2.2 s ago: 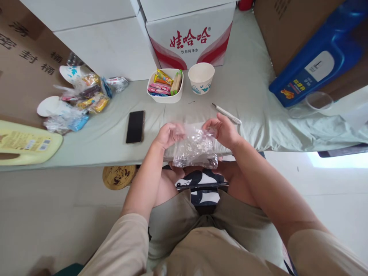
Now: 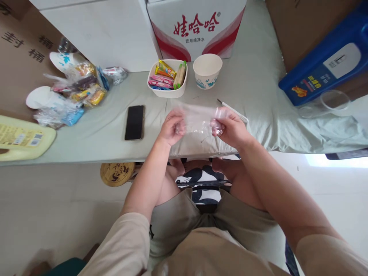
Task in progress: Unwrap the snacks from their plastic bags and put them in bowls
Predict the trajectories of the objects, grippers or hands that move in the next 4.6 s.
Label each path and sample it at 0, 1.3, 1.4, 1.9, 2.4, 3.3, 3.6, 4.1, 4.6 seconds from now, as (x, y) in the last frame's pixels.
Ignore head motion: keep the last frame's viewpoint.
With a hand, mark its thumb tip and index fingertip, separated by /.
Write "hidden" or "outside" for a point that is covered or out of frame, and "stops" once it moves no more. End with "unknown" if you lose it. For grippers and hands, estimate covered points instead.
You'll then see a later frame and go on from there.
clear plastic wrap: (198, 121) (198, 107) (188, 93) hidden hidden hidden hidden hidden hidden
blue snack packet: (102, 78) (102, 78) (102, 78) (102, 78) (102, 78) (84, 67) (168, 92) (199, 115) (202, 112)
clear plastic wrap: (102, 76) (102, 76) (102, 76) (102, 76) (102, 76) (84, 67) (168, 92) (200, 113) (202, 109)
white utility knife: (235, 112) (235, 112) (235, 112) (235, 112) (235, 112) (235, 112) (235, 112) (230, 108) (216, 109)
left hand: (184, 114)/(183, 115) (200, 108)/(191, 108) (189, 94)/(182, 96) (206, 83)/(209, 76) (163, 72)/(162, 72) (93, 74)/(84, 72) (163, 101)/(165, 89) (189, 111)/(188, 106) (201, 116)/(191, 93)
right hand: (215, 114)/(213, 115) (219, 110)/(218, 113) (215, 110)/(213, 114) (205, 113)/(203, 117) (208, 120)/(207, 124) (187, 127)/(188, 131) (210, 121)/(209, 125) (231, 112)/(231, 107) (219, 113)/(217, 112)

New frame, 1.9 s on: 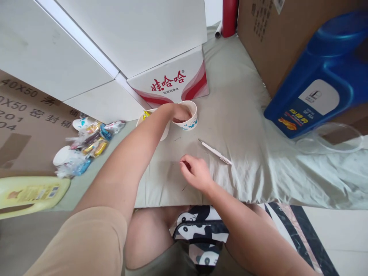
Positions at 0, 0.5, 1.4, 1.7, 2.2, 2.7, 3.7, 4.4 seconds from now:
blue snack packet: (106, 133) (106, 133) (89, 132) (146, 146) (184, 157) (186, 154) (179, 155) (175, 166)
clear plastic wrap: (106, 131) (106, 131) (89, 132) (146, 146) (184, 155) (185, 152) (179, 153) (168, 164)
white utility knife: (216, 153) (216, 153) (216, 153) (216, 153) (212, 150) (197, 154) (219, 150) (226, 154)
left hand: (187, 124)/(188, 119) (140, 130)/(137, 132) (93, 137)/(86, 138) (139, 157)/(138, 148) (171, 157)/(170, 152) (184, 161)/(172, 139) (174, 157)/(175, 156) (154, 157)/(153, 156)
right hand: (180, 164)/(180, 168) (184, 172)/(187, 173) (161, 184)/(165, 185) (181, 178)/(183, 181) (211, 157)/(212, 151) (195, 163)/(196, 158) (212, 158)/(212, 150) (184, 169)/(181, 166)

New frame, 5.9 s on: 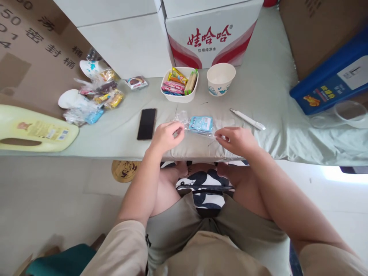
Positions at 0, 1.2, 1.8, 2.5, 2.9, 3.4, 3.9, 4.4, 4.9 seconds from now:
blue snack packet: (201, 124) (203, 128) (214, 103) (184, 67) (180, 68) (184, 70) stops
clear plastic wrap: (195, 125) (193, 139) (197, 133) (191, 132) (192, 134) (191, 134) (198, 135) (211, 131) (210, 131)
left hand: (182, 133)/(184, 133) (186, 115)/(184, 117) (178, 114)/(180, 117) (181, 114)/(181, 117) (185, 114)/(183, 117) (180, 113)/(182, 116) (183, 112)/(184, 112) (197, 148)/(199, 138) (189, 150)/(191, 150)
right hand: (218, 138)/(214, 137) (203, 134)/(198, 124) (200, 109)/(201, 102) (178, 73)/(183, 64) (176, 71)/(181, 67) (175, 70)/(175, 66) (213, 159)/(204, 152) (222, 153)/(214, 150) (226, 149)/(219, 150)

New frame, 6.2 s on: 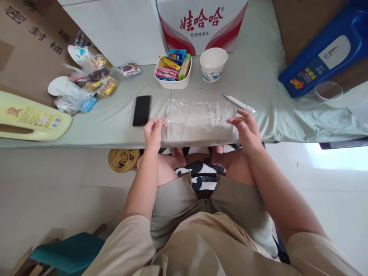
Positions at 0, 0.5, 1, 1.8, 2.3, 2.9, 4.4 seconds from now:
clear plastic wrap: (198, 120) (197, 125) (196, 125) (195, 130) (191, 135) (194, 123) (194, 121)
left hand: (161, 118)/(161, 126) (169, 115)/(168, 123) (172, 117)/(168, 122) (173, 125)/(171, 117) (182, 130)/(182, 119) (187, 115)/(191, 115) (191, 118)/(189, 115)
right hand: (236, 121)/(235, 110) (225, 126)/(231, 110) (226, 129)/(219, 124) (221, 134)/(217, 123) (200, 136)/(197, 113) (196, 120)/(200, 120) (202, 114)/(204, 115)

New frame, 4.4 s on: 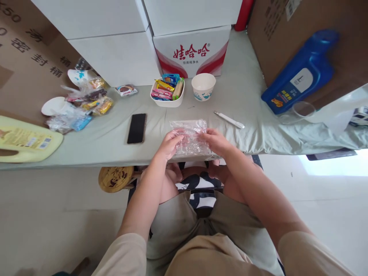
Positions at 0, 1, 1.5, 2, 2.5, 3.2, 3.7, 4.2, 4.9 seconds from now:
clear plastic wrap: (189, 138) (196, 125) (187, 95) hidden hidden hidden hidden hidden hidden
white and brown snack packet: (127, 90) (127, 90) (127, 90) (127, 90) (127, 90) (126, 91) (172, 120) (186, 118) (174, 116)
clear plastic wrap: (128, 90) (128, 90) (128, 90) (128, 90) (128, 90) (126, 91) (172, 120) (186, 118) (174, 116)
white utility knife: (230, 120) (230, 120) (230, 120) (230, 120) (230, 120) (230, 120) (230, 120) (217, 114) (210, 120)
left hand: (186, 136)/(185, 132) (181, 132)/(176, 131) (184, 91)/(181, 94) (208, 92)/(208, 91) (139, 111)/(140, 111) (127, 97)/(123, 91) (161, 122)/(168, 118) (195, 125)/(175, 111) (181, 120)/(165, 112)
right hand: (197, 132)/(199, 132) (201, 131)/(204, 131) (203, 113)/(201, 116) (200, 112)/(196, 117) (192, 126)/(190, 130) (182, 127)/(180, 130) (216, 123)/(211, 123) (221, 119)/(217, 120) (213, 123)/(211, 122)

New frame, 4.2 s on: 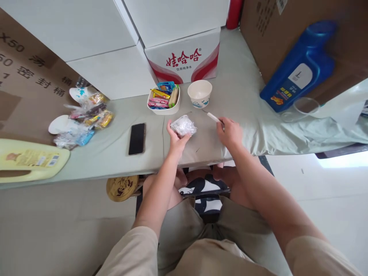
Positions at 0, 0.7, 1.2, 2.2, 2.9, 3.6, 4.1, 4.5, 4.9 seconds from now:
white and brown snack packet: (183, 126) (172, 125) (191, 136) (191, 136) (191, 140) (197, 141) (202, 112) (157, 95) (158, 93)
clear plastic wrap: (183, 126) (172, 125) (189, 133) (188, 136) (189, 153) (188, 152) (192, 141) (188, 138) (189, 141)
white utility knife: (215, 118) (209, 124) (220, 125) stops
left hand: (193, 132)/(172, 119) (179, 128)/(162, 121) (184, 132)/(181, 128) (176, 134)/(176, 134) (174, 152)/(177, 151) (181, 140)/(180, 142) (175, 132)/(176, 134) (172, 133)/(173, 135) (172, 133)/(174, 135)
right hand: (219, 123)/(215, 124) (212, 127)/(210, 126) (200, 140)/(196, 128) (206, 134)/(202, 130) (206, 146)/(204, 141) (197, 150)/(195, 138) (202, 119)/(197, 106) (162, 97)/(155, 94) (188, 137)/(181, 133)

